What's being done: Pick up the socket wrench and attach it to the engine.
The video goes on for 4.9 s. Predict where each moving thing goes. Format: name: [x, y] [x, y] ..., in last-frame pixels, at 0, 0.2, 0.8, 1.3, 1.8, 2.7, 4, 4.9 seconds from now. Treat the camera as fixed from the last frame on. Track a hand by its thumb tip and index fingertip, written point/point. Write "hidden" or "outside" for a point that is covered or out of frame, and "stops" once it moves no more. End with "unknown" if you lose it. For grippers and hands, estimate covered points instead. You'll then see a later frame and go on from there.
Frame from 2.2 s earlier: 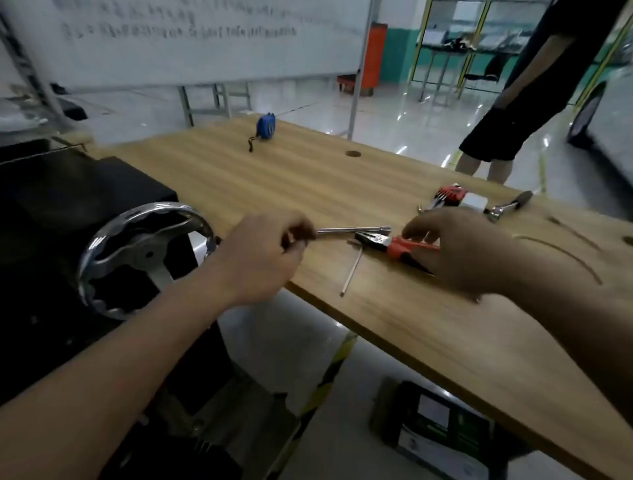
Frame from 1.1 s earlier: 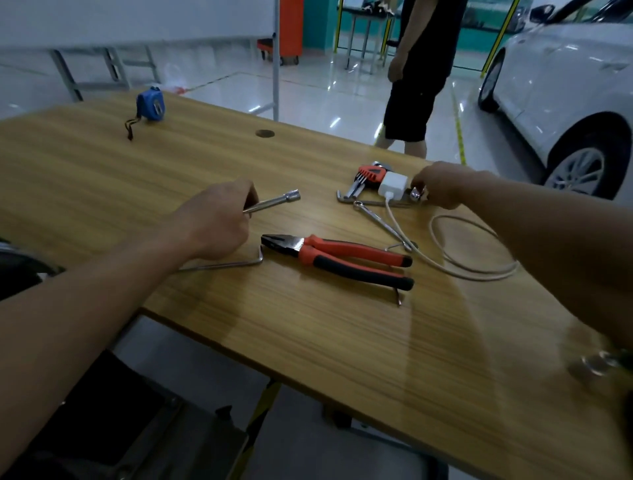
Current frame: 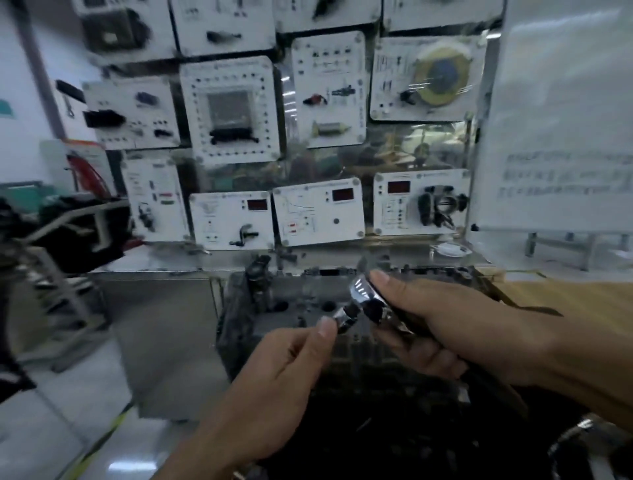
chrome socket extension bar: [336, 322] [324, 324] [342, 283] [352, 261] [353, 266] [364, 293] [378, 254] [412, 261]
chrome ratchet wrench with black grip: [430, 336] [377, 308] [436, 190] [424, 183] [416, 194] [426, 197] [441, 175] [502, 200]
left hand: [335, 318]/[310, 377] [316, 316]/[290, 377] [388, 147]/[372, 193] [364, 182]/[357, 210] [353, 188]/[355, 217] [402, 207]/[391, 235] [401, 178]/[389, 207] [416, 187]/[419, 210]
right hand: [370, 273]/[395, 347] [337, 264]/[383, 333] [383, 157]/[405, 196] [409, 189]/[425, 188] [403, 202]/[425, 205] [417, 191]/[424, 194] [447, 166]/[447, 166] [495, 208]/[515, 211]

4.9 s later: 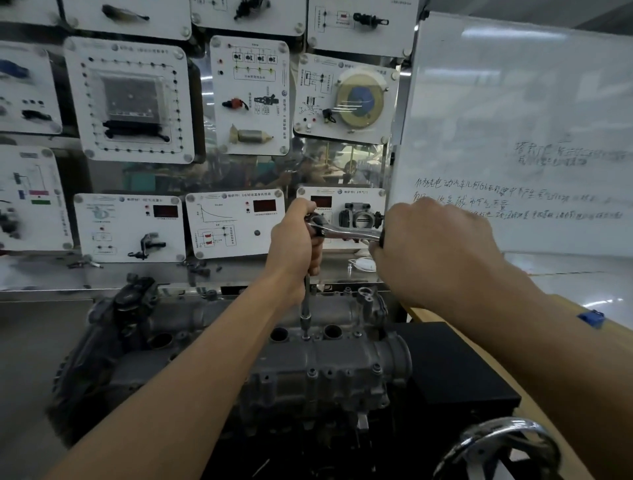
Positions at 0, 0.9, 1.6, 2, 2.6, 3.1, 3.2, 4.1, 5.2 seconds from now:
chrome socket extension bar: [307, 288] [329, 299] [310, 291] [330, 310] [382, 297] [376, 285] [377, 286] [377, 288] [383, 284]
chrome ratchet wrench with black grip: [374, 236] [352, 212] [384, 222] [385, 223] [444, 220] [427, 228] [415, 233] [440, 233] [431, 214]
left hand: [315, 207]/[314, 234] [353, 220]/[345, 254] [330, 209]/[324, 240] [371, 216]/[362, 246] [389, 205]/[388, 242] [375, 204]/[380, 235] [382, 205]/[386, 237] [379, 207]/[388, 238] [390, 208]/[386, 242]
right hand: [384, 236]/[398, 242] [342, 192]/[348, 199] [378, 230]/[399, 229] [379, 203]/[386, 216] [454, 222]/[458, 221] [440, 235]/[456, 237] [429, 251]/[445, 249] [441, 237]/[444, 243] [438, 207]/[432, 213]

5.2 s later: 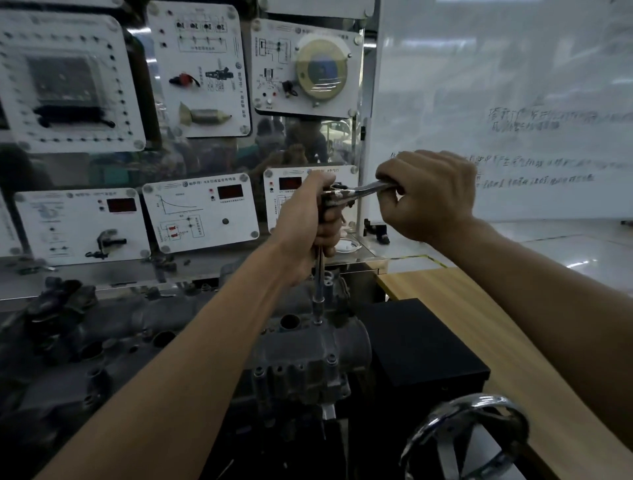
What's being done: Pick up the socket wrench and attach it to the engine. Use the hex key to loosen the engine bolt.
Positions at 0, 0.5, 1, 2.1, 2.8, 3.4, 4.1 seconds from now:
chrome socket extension bar: [319, 267] [330, 275] [327, 284] outside outside hidden hidden
chrome ratchet wrench with black grip: [384, 185] [361, 203] [347, 198] outside hidden hidden hidden
long silver L-shaped hex key: hidden hidden hidden outside [603, 381] [306, 323] [314, 331]
left hand: [334, 180]/[329, 219] [330, 181]/[337, 215] [334, 179]/[356, 216] outside [574, 384]/[566, 389] [285, 314]/[290, 320] [291, 319]/[304, 321]
right hand: [390, 176]/[385, 184] [392, 189]/[397, 204] [382, 216]/[388, 213] outside [585, 327]/[582, 351] [315, 334]/[313, 330] [321, 336]/[327, 343]

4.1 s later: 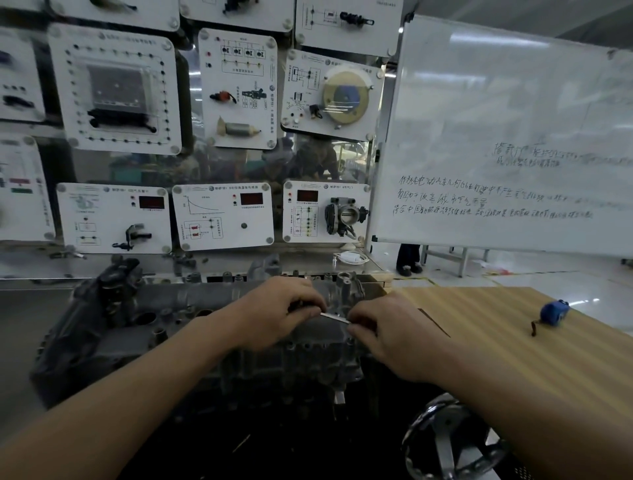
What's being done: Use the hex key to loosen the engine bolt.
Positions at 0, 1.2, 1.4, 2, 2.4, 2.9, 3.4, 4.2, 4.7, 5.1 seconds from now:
long silver L-shaped hex key: [336, 319] [271, 316] [273, 315] [265, 326] [266, 341] [301, 373] [305, 344] [200, 323] [197, 333] [204, 342]
left hand: [320, 306]/[329, 308] [236, 306]/[254, 306] [244, 303]/[259, 302] [235, 323]/[250, 316] [251, 338]/[241, 344] [335, 413]/[300, 438] [329, 365]/[309, 396] [168, 313]/[182, 309] [168, 333]/[187, 318] [185, 333]/[182, 343]
right hand: [345, 321]/[348, 328] [282, 328]/[286, 331] [283, 330]/[286, 332] [279, 333]/[293, 345] [279, 347]/[296, 359] [283, 347]/[290, 356] [269, 313]/[272, 315] [213, 333]/[231, 349] [213, 337]/[236, 356] [214, 347]/[233, 365]

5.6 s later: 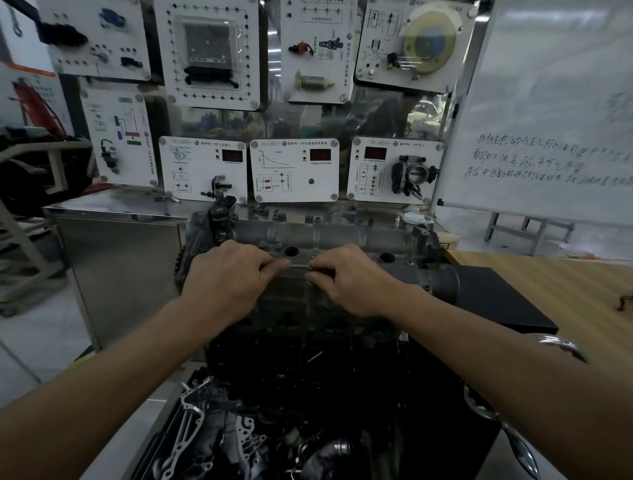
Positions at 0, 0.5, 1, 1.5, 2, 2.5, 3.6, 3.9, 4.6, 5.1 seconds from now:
long silver L-shaped hex key: [297, 266] [343, 286] [280, 260] [235, 246] [235, 246] [235, 254] [297, 273] [299, 275] [275, 215] [290, 203]
left hand: [292, 256]/[263, 283] [355, 286]/[354, 296] [293, 250]/[289, 265] [217, 245]/[227, 249] [218, 242]/[230, 243] [219, 251]/[232, 252] [285, 258]/[289, 271] [267, 252]/[254, 259] [270, 221]/[268, 230] [277, 201]/[284, 204]
right hand: [306, 269]/[320, 285] [325, 266]/[314, 272] [296, 232]/[300, 240] [246, 246]/[250, 248] [246, 250]/[252, 253] [249, 254]/[252, 257] [283, 258]/[251, 258] [275, 259]/[259, 250] [287, 218]/[274, 213] [297, 198]/[299, 207]

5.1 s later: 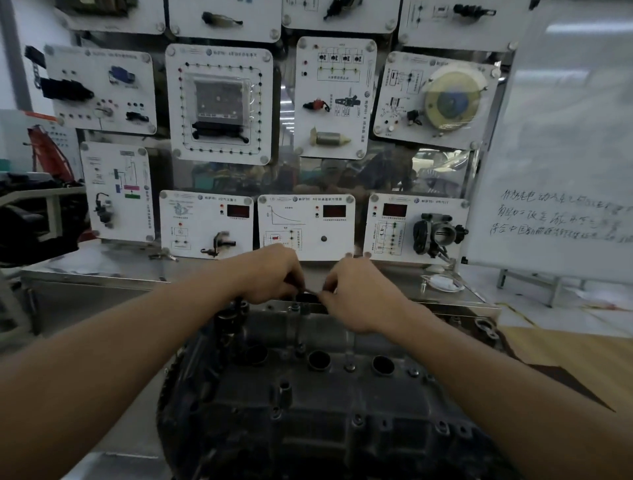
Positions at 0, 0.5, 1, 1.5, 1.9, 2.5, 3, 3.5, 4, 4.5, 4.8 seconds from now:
long silver L-shaped hex key: [314, 294] [310, 308] [312, 316] [326, 288] [296, 259] [366, 315] [363, 324] [389, 317] [390, 299] stops
left hand: [297, 289]/[304, 291] [298, 292]/[310, 294] [296, 296]/[310, 297] [302, 295]/[303, 295] [303, 272]/[291, 289] [350, 297]/[357, 299] [352, 303]/[356, 310] [349, 300]/[345, 307] [365, 296]/[349, 309] [361, 294]/[351, 302] [362, 293]/[351, 300]
right hand: [324, 290]/[326, 301] [304, 306]/[308, 324] [310, 326]/[315, 333] [355, 278]/[351, 285] [303, 239]/[292, 244] [373, 328]/[399, 348] [367, 338]/[382, 351] [411, 323]/[420, 335] [414, 297]/[420, 305] [416, 301]/[420, 312] [417, 301]/[424, 314]

